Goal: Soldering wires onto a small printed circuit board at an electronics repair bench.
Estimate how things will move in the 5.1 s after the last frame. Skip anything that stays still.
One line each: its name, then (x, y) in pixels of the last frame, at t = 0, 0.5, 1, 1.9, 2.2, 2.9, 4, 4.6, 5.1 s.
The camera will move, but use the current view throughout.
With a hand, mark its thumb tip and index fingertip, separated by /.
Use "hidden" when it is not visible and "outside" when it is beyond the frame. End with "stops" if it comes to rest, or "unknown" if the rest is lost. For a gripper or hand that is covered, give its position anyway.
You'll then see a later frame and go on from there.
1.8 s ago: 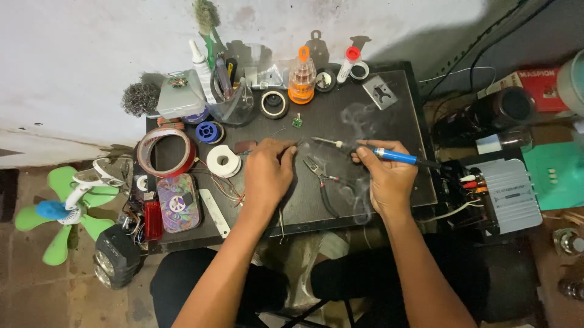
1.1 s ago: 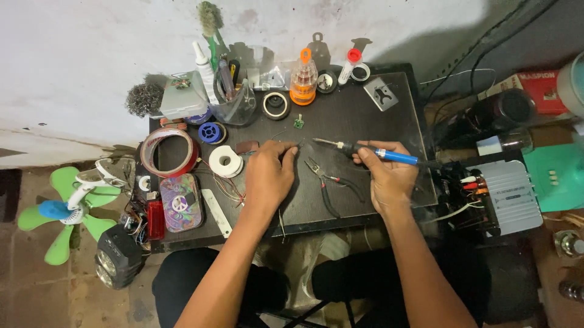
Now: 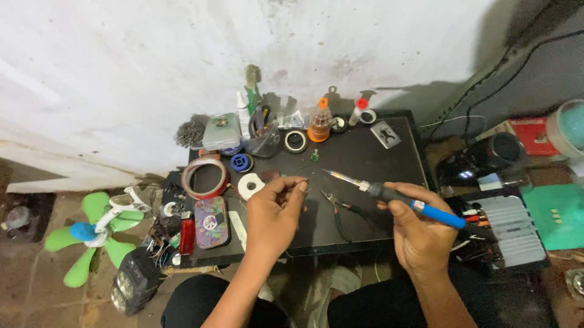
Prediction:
blue-handled soldering iron: (401, 200) (399, 207) (400, 209) (390, 208) (391, 208) (392, 208) (392, 208) (393, 207) (397, 193)
thin white and black wire: (299, 199) (309, 207) (297, 219) (298, 220) (298, 220) (298, 220) (298, 220) (297, 221) (294, 206)
right hand: (392, 206)/(399, 192) (390, 210)/(394, 197) (390, 211)/(395, 199) (379, 212)/(385, 199) (379, 211)/(386, 198) (379, 211)/(385, 198) (380, 211)/(386, 199) (380, 210)/(386, 197) (383, 193)/(390, 183)

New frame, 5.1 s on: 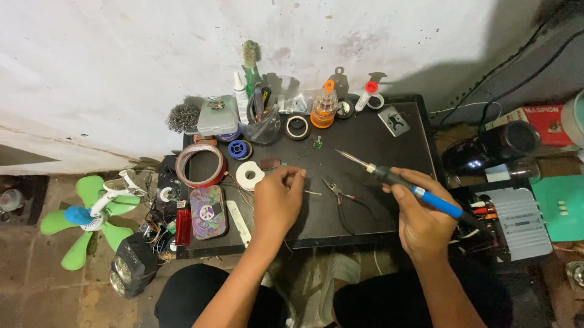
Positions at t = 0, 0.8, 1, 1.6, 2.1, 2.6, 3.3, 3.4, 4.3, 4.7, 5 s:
blue-handled soldering iron: (407, 188) (380, 183) (378, 183) (376, 185) (374, 185) stops
left hand: (301, 176)/(301, 178) (314, 172)/(308, 173) stops
right hand: (392, 187)/(400, 176) (366, 182)/(373, 172) (365, 182)/(372, 173) (364, 184)/(369, 176) stops

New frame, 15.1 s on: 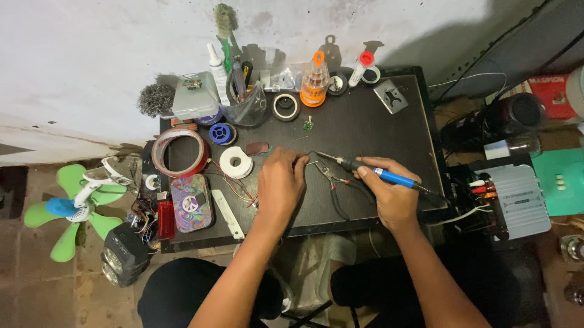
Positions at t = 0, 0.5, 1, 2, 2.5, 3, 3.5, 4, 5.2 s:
blue-handled soldering iron: (369, 169) (373, 169) (386, 163) (403, 154) (396, 158) (380, 189) (372, 189) (378, 185) (370, 186)
thin white and black wire: (292, 184) (292, 184) (293, 178) (283, 190) (282, 193) (288, 191) (294, 189) stops
left hand: (306, 158)/(303, 159) (306, 158)/(302, 159) (303, 148)/(303, 148) (297, 173)/(286, 153) (295, 172)/(288, 167) (301, 170)/(296, 166) (306, 171)/(304, 168) (309, 169)/(307, 167) (316, 164)/(310, 157)
right hand: (357, 168)/(361, 161) (359, 168)/(363, 160) (380, 164)/(380, 154) (405, 151)/(402, 143) (395, 156)/(393, 148) (365, 190)/(353, 189) (365, 194)/(355, 189) (364, 190)/(360, 190) (360, 189)/(352, 187)

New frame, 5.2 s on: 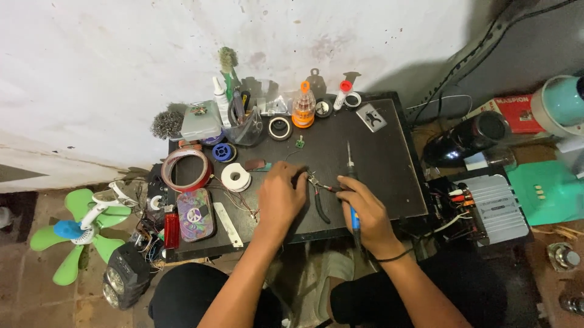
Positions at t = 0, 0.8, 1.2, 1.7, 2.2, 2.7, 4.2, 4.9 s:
blue-handled soldering iron: (353, 193) (380, 181) (382, 180) (402, 164) (395, 159) (398, 161) stops
thin white and black wire: (289, 201) hidden hidden (283, 215) stops
small reddish-brown sandpaper piece: (257, 166) (257, 166) (257, 166) (263, 161) (268, 155) (274, 150) (309, 168) (307, 169)
left hand: (306, 176)/(300, 170) (308, 176)/(310, 168) (308, 179)/(311, 168) (256, 175)/(258, 160) (261, 173)/(262, 159) (277, 157)/(276, 149) (301, 165)/(303, 184) (305, 157)/(306, 179)
right hand: (345, 196)/(337, 194) (371, 182)/(362, 185) (373, 180)/(365, 186) (399, 164)/(408, 148) (396, 160)/(398, 147) (400, 159)/(398, 151) (391, 160)/(388, 155) (394, 160)/(391, 154)

